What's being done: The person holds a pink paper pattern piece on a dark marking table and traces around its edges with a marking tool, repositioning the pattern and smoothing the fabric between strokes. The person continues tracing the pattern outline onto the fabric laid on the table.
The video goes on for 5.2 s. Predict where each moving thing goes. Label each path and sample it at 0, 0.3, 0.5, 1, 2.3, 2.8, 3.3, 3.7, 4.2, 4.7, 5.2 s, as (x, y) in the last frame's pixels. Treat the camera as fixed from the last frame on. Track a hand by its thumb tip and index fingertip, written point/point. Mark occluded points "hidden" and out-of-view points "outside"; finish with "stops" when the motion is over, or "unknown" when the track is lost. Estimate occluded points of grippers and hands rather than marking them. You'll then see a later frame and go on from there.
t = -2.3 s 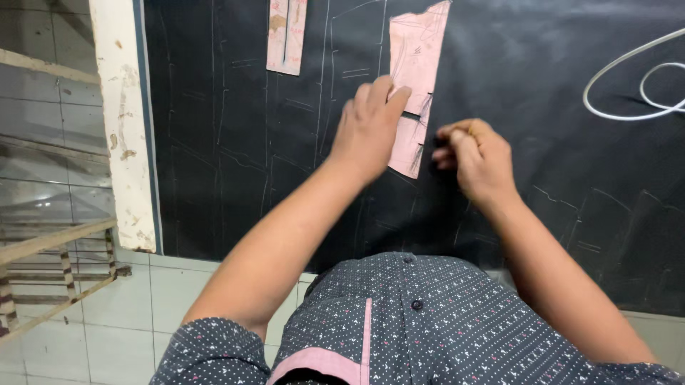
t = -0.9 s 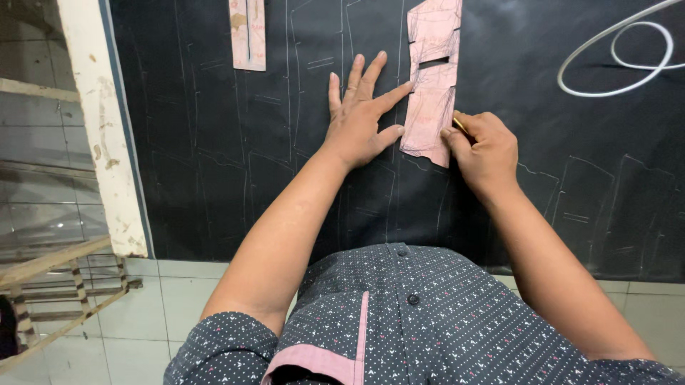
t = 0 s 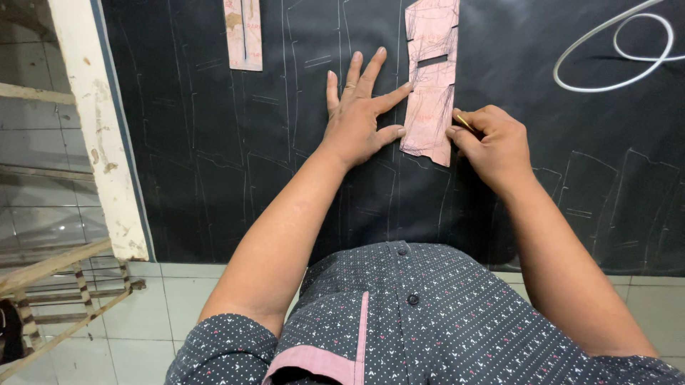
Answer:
thin gold marking pen: (466, 124) (469, 126) (469, 127) (465, 127) (386, 76) (384, 64) (372, 26) (364, 5) outside outside outside
left hand: (402, 137)/(411, 89) (405, 138)/(415, 90) (405, 137)/(415, 91) (406, 137)/(415, 89) (423, 149)/(415, 132) (419, 129)/(420, 104) (405, 126)/(404, 114) (395, 121)/(391, 115) (396, 114)/(396, 104) (399, 116)/(397, 106) (404, 117)/(405, 107)
right hand: (452, 130)/(453, 114) (452, 134)/(458, 110) (452, 134)/(458, 110) (451, 136)/(457, 111) (384, 75)/(388, 72) (384, 62)/(390, 60) (373, 30)/(378, 28) outside/(373, 1) outside outside (440, 1)/outside

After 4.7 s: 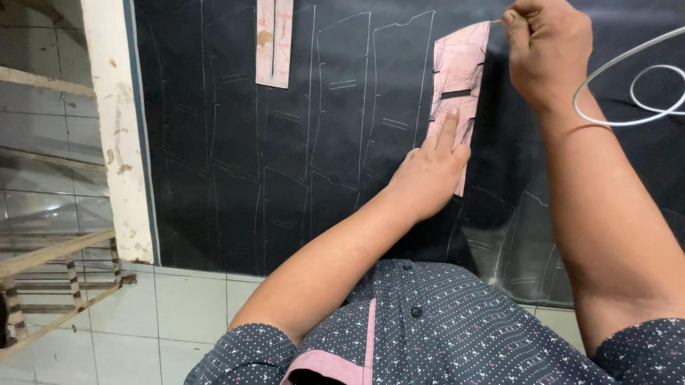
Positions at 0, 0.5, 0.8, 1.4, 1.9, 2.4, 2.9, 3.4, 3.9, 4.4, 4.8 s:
thin gold marking pen: (511, 16) (515, 63) (505, 125) (512, 199) (493, 215) (464, 191) (494, 94) (483, 89) (492, 101) (534, 119) (580, 289)
left hand: (457, 164)/(455, 155) (459, 164)/(460, 154) (460, 167)/(465, 153) (457, 185)/(477, 147) (441, 174)/(466, 150) (442, 167)/(463, 144) (440, 165)/(463, 139) (431, 159)/(451, 134) (438, 169)/(461, 143) (452, 185)/(476, 159) (456, 235)/(470, 198)
right hand: (514, 20)/(512, 17) (511, 65)/(510, 61) (501, 123)/(503, 119) (505, 200)/(508, 195) (482, 216)/(484, 208) (455, 190)/(456, 182) (488, 92)/(487, 89) (479, 87)/(482, 83) (490, 100)/(490, 93) (533, 115)/(535, 113) (574, 291)/(585, 275)

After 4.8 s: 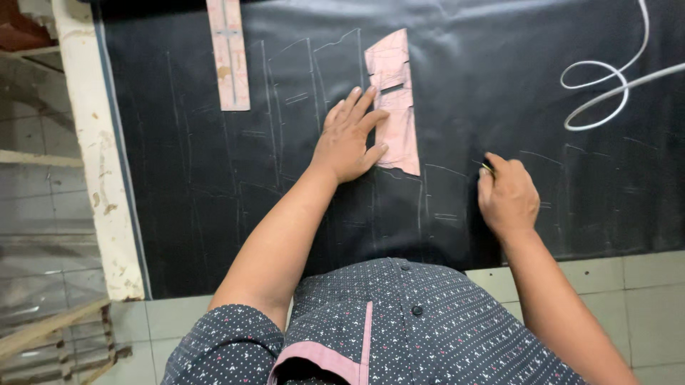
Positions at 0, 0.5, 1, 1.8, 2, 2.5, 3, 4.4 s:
pink notched paper pattern piece: (394, 104) (394, 104) (394, 104) (375, 104) (376, 110) (447, 89) (435, 97) (450, 83)
thin gold marking pen: (487, 168) (531, 163) (545, 179) (527, 179) (529, 173) (532, 157) (536, 138) (510, 117)
left hand: (383, 148)/(384, 114) (412, 123)/(406, 81) (422, 129)/(417, 89) (429, 128)/(379, 89) (430, 134)/(381, 96) (468, 70)/(480, 50) (435, 150)/(432, 90) (450, 128)/(449, 76)
right hand: (484, 170)/(487, 155) (529, 165)/(535, 144) (541, 172)/(544, 150) (522, 170)/(525, 152) (545, 182)/(530, 171) outside/(668, 269) (511, 143)/(506, 126) (493, 121)/(490, 96)

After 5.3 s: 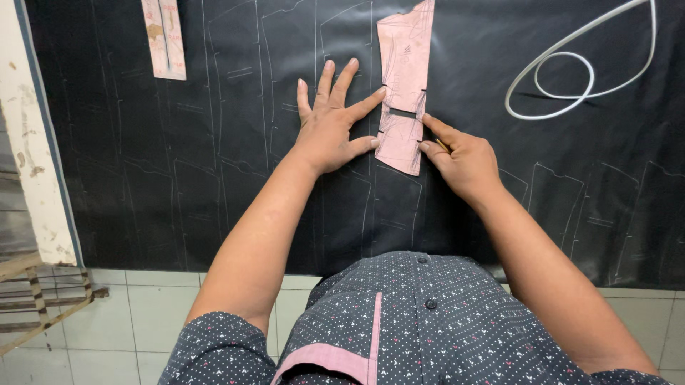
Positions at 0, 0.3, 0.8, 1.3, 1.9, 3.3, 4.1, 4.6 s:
thin gold marking pen: (442, 144) (441, 144) (441, 145) (420, 102) (370, 135) (379, 24) outside (446, 32)
left hand: (377, 148)/(385, 94) (377, 149)/(384, 95) (378, 148)/(384, 92) (417, 156)/(406, 121) (420, 178)/(419, 159) (403, 128)/(409, 89) (401, 130)/(408, 83) (404, 135)/(417, 89)
right hand: (423, 147)/(427, 117) (424, 149)/(429, 119) (424, 149)/(428, 119) (419, 108)/(415, 97) (365, 140)/(370, 136) (379, 25)/(383, 25) outside (442, 36)/(447, 38)

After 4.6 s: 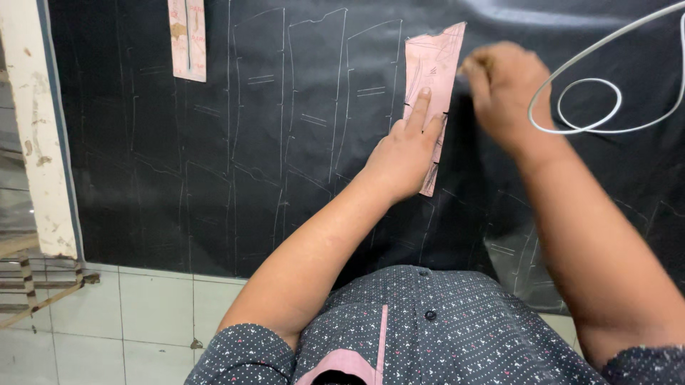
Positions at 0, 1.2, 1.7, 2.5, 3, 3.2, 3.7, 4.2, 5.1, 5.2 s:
pink notched paper pattern piece: (427, 107) (427, 107) (427, 107) (427, 107) (427, 107) (427, 107) (427, 107) (431, 115) (474, 190) (478, 177)
thin gold marking pen: (474, 64) (457, 175) (443, 206) (443, 136) (444, 134) (440, 137) (516, 165) (525, 190) (552, 199) (543, 186)
left hand: (422, 157)/(438, 114) (413, 151)/(435, 122) (400, 155)/(426, 118) (400, 155)/(430, 89) (401, 154)/(430, 89) (401, 153)/(431, 88) (406, 149)/(422, 106) (417, 170)/(418, 127) (456, 166)/(469, 157) (462, 158)/(478, 144)
right hand: (470, 68)/(474, 69) (454, 180)/(455, 174) (432, 209)/(433, 197) (432, 137)/(429, 130) (434, 135)/(433, 127) (434, 141)/(433, 134) (513, 167)/(516, 152) (523, 189)/(530, 175) (516, 206)/(504, 205) (506, 202)/(503, 199)

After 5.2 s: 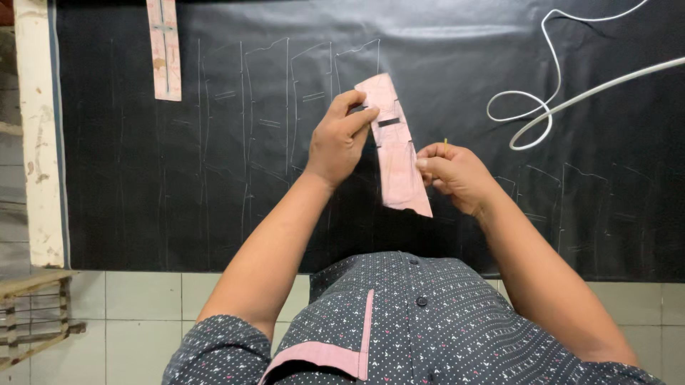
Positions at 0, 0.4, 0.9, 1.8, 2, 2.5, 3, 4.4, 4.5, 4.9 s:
pink notched paper pattern piece: (395, 145) (405, 105) (402, 106) (403, 106) (403, 106) (403, 106) (404, 103) stops
thin gold marking pen: (445, 145) (441, 128) (437, 139) (436, 138) (437, 138) (437, 138) (439, 137) (393, 98) (392, 97) (395, 61)
left hand: (369, 123)/(375, 109) (383, 144)/(387, 101) (380, 146)/(387, 108) (382, 147)/(389, 117) (383, 147)/(389, 117) (381, 145)/(389, 115) (382, 140)/(390, 119) (422, 144)/(413, 127) (420, 141)/(413, 121) (411, 135)/(411, 120)
right hand: (420, 163)/(419, 162) (423, 128)/(427, 128) (421, 141)/(420, 127) (422, 142)/(422, 129) (422, 143)/(422, 129) (422, 142)/(422, 127) (422, 142)/(422, 126) (389, 99)/(392, 98) (387, 96)/(391, 97) (393, 56)/(397, 57)

